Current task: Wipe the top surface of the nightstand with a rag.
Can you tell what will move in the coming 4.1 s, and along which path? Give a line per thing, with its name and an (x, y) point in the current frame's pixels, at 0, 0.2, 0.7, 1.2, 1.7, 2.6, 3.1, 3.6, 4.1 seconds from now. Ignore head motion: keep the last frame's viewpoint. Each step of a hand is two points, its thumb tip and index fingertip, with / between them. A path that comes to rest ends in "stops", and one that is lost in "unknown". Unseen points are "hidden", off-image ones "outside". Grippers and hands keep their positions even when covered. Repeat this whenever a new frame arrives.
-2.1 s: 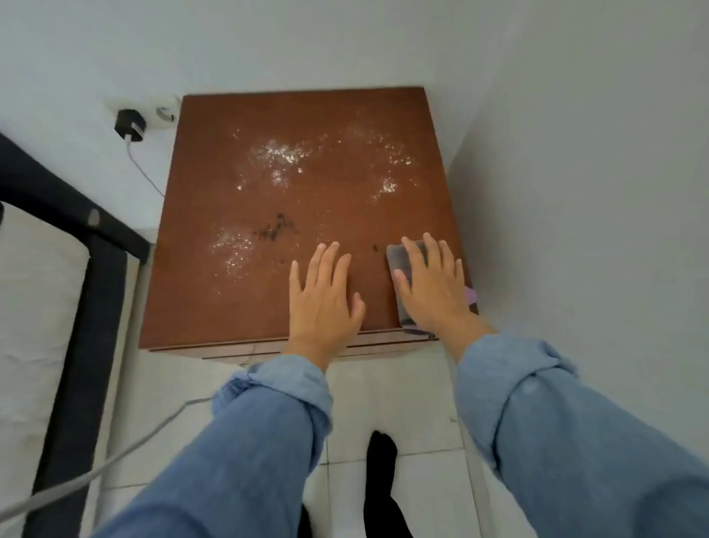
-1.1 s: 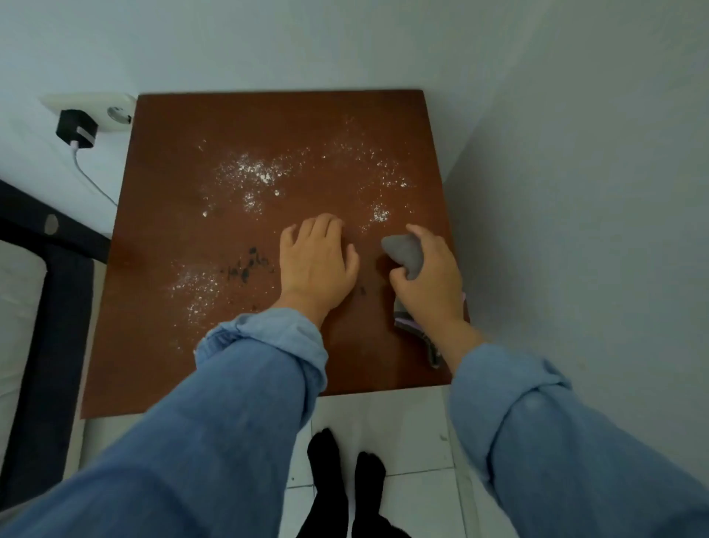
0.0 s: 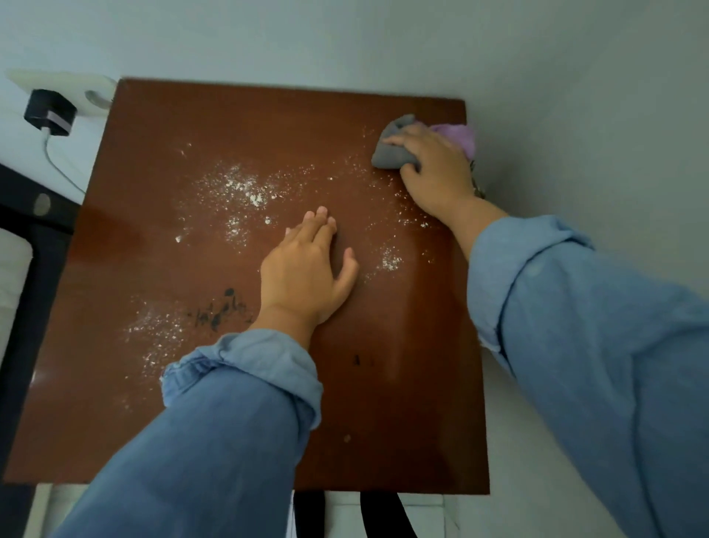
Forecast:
gray and purple rag: (415, 142) (433, 201) (439, 386) (441, 501) outside (390, 117) (366, 121) (365, 316) (361, 454)
left hand: (350, 248)/(331, 222) (360, 257)/(341, 215) (348, 359)/(335, 307) (357, 378)/(336, 315) (356, 381)/(339, 322) (349, 291)/(333, 236) (329, 275)/(319, 223) (298, 346)/(294, 294) (297, 383)/(294, 326)
right hand: (412, 165)/(387, 139) (423, 221)/(398, 193) (428, 402)/(402, 364) (427, 506)/(402, 469) outside/(406, 524) (409, 129)/(394, 92) (361, 136)/(346, 109) (354, 327)/(333, 292) (348, 467)/(325, 418)

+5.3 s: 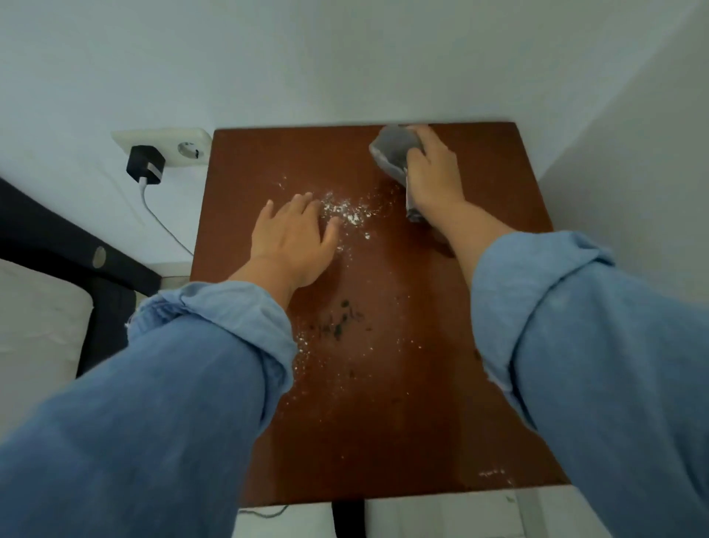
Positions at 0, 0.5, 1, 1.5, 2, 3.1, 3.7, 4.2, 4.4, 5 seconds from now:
gray and purple rag: (397, 158) (370, 137) (384, 254) (407, 384) (415, 459) (320, 142) (315, 311) (336, 455) (328, 487) (287, 218)
left hand: (335, 217)/(318, 199) (330, 217)/(308, 203) (327, 261)/(312, 237) (324, 316)/(301, 281) (326, 324)/(304, 285) (263, 244)/(253, 227) (245, 312)/(243, 278) (238, 395)/(224, 350) (240, 402)/(225, 354) (235, 277)/(232, 243)
right hand: (415, 152)/(396, 136) (366, 147)/(353, 126) (377, 270)/(357, 248) (406, 406)/(376, 373) (432, 439)/(404, 435) (324, 145)/(315, 130) (328, 312)/(302, 299) (351, 455)/(320, 443) (345, 482)/(309, 479) (300, 221)/(284, 196)

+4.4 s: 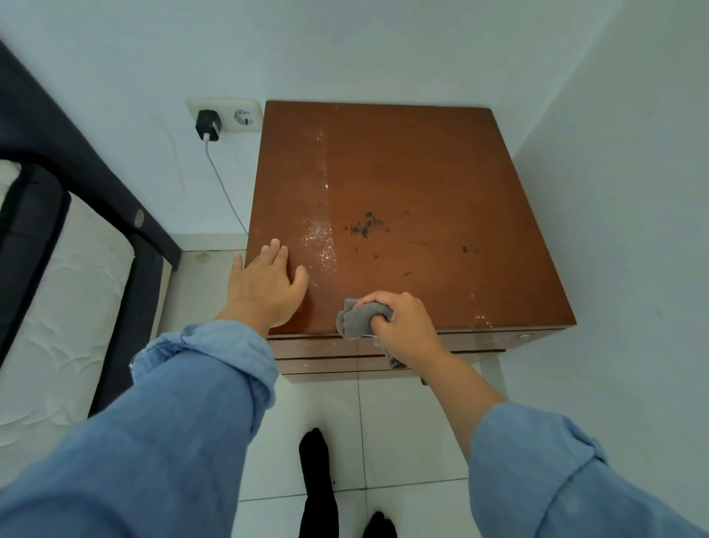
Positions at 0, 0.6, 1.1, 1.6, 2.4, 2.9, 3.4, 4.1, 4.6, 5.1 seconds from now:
gray and purple rag: (364, 321) (332, 147) (330, 99) (293, 143) (325, 307) (323, 293) (285, 133) (268, 124) (269, 221) (272, 313)
left hand: (300, 266)/(283, 243) (294, 186)/(288, 169) (287, 185)/(288, 179) (276, 177)/(278, 168) (279, 270)/(276, 249) (270, 267)/(274, 250) (256, 201)/(248, 182) (255, 197)/(260, 185) (237, 248)/(261, 238) (232, 272)/(260, 274)
right hand: (376, 319)/(352, 313) (342, 149)/(331, 131) (334, 98)/(335, 89) (298, 138)/(284, 138) (332, 304)/(312, 296) (336, 287)/(317, 279) (295, 136)/(284, 124) (270, 124)/(262, 114) (274, 220)/(257, 209) (279, 310)/(260, 300)

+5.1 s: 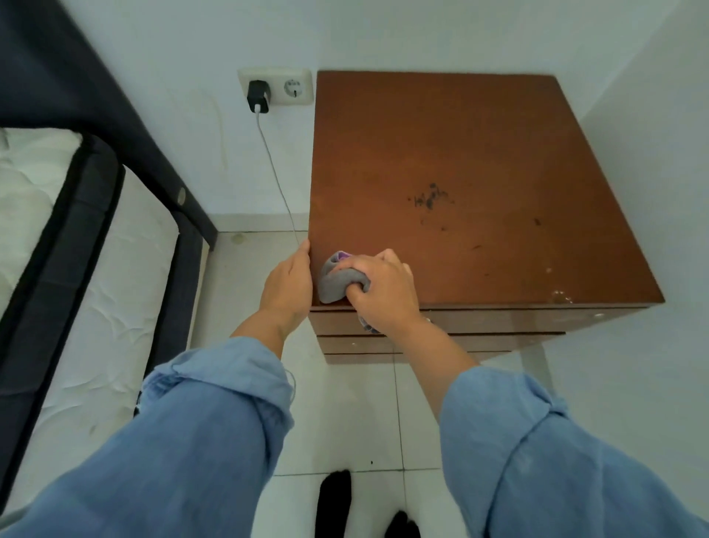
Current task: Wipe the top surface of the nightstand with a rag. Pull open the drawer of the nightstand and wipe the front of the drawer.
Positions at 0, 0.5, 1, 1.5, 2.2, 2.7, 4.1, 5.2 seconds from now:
gray and purple rag: (343, 282) (466, 288) (647, 263) (578, 262) (412, 266) (306, 275) (318, 274) (573, 334)
wooden drawer with keyhole: (471, 321) (471, 321) (471, 321) (471, 321) (471, 321) (471, 321) (471, 321) (469, 336)
left hand: (305, 238)/(325, 244) (337, 262)/(317, 247) (341, 267)/(326, 244) (331, 274)/(318, 242) (318, 260)/(319, 238) (276, 236)/(285, 231) (284, 270)/(314, 269) (368, 311)/(305, 305)
right hand: (351, 280)/(331, 269) (477, 289)/(460, 270) (658, 264)/(648, 249) (587, 270)/(588, 246) (419, 276)/(419, 249) (308, 286)/(301, 260) (326, 271)/(314, 256) (590, 333)/(617, 309)

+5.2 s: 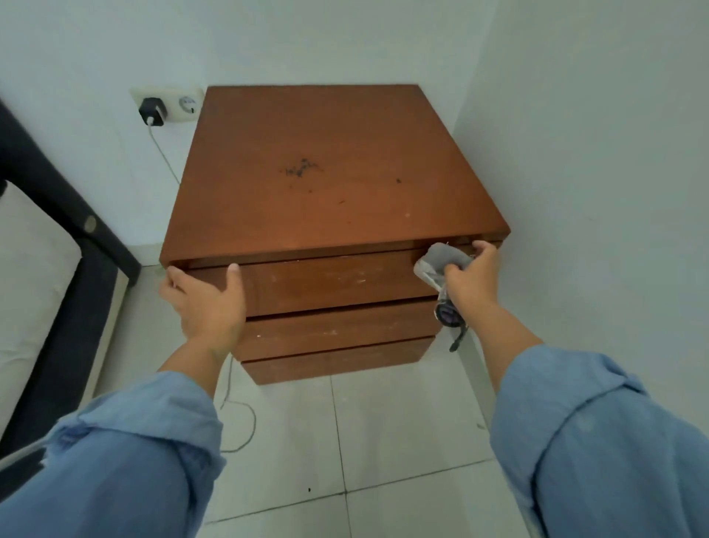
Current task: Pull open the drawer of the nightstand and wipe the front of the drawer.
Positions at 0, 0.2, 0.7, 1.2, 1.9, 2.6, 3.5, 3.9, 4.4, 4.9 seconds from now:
gray and purple rag: (441, 273) (449, 270) (451, 263) (455, 280) (481, 261) (330, 276) (192, 301) (200, 305) (267, 349) (274, 293)
wooden drawer with keyhole: (338, 282) (342, 282) (343, 286) (343, 308) (341, 303) (361, 307) (355, 313) (354, 311) (355, 301) (357, 289)
left hand: (232, 266)/(166, 267) (235, 258)/(160, 271) (240, 256)/(167, 274) (229, 278)/(145, 299) (232, 271)/(153, 293) (127, 308)/(187, 290) (102, 301)/(169, 279) (133, 296)/(186, 279) (186, 289)/(176, 278) (184, 278)/(146, 269)
right hand: (452, 267)/(472, 243) (463, 262)/(500, 241) (466, 257)/(505, 243) (470, 279)/(510, 258) (489, 257)/(481, 242) (339, 270)/(336, 255) (196, 294)/(184, 272) (236, 317)/(183, 299) (283, 357)/(247, 353) (288, 299)/(260, 288)

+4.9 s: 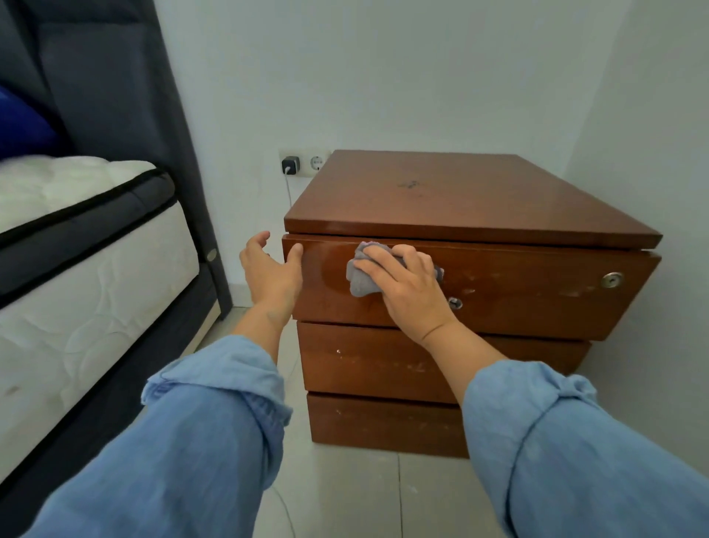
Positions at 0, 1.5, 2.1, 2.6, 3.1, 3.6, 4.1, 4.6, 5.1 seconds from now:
gray and purple rag: (374, 270) (440, 284) (479, 299) (476, 304) (561, 300) (573, 292) (626, 290) (496, 320) (572, 349)
wooden drawer with keyhole: (461, 288) (452, 283) stops
left hand: (296, 240)/(265, 230) (313, 240)/(269, 235) (403, 248)/(398, 210) (456, 291)/(453, 220) (457, 295)/(450, 222) (457, 284)/(448, 220) (461, 284)/(450, 222) (458, 284)/(451, 225) (403, 374)/(397, 323)
right hand: (386, 283)/(363, 258) (440, 291)/(428, 282) (487, 306)/(470, 292) (483, 313)/(470, 293) (555, 318)/(571, 289) (557, 290)/(609, 281) (627, 288)/(657, 282) (504, 337)/(497, 309) (579, 360)/(587, 335)

